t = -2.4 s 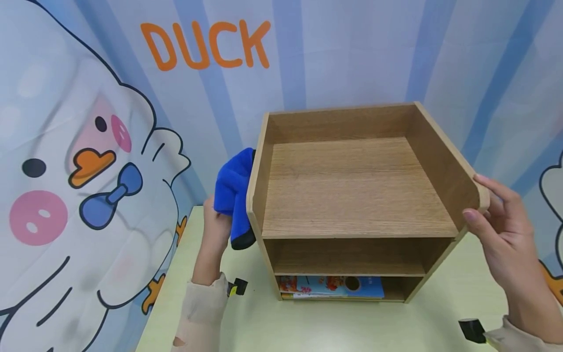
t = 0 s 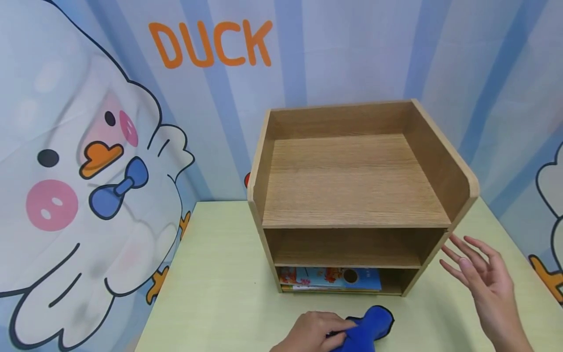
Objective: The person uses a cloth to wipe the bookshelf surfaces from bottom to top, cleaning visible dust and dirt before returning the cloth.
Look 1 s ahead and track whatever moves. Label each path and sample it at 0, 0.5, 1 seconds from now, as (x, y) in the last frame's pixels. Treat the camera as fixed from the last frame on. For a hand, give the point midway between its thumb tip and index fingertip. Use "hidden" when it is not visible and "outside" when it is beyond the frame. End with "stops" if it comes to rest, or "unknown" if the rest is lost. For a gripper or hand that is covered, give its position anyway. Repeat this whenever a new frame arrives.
blue cloth with black trim: (368, 330) (379, 331) (380, 330)
left hand: (345, 316) (364, 333) (352, 340)
right hand: (448, 240) (438, 248) (426, 252)

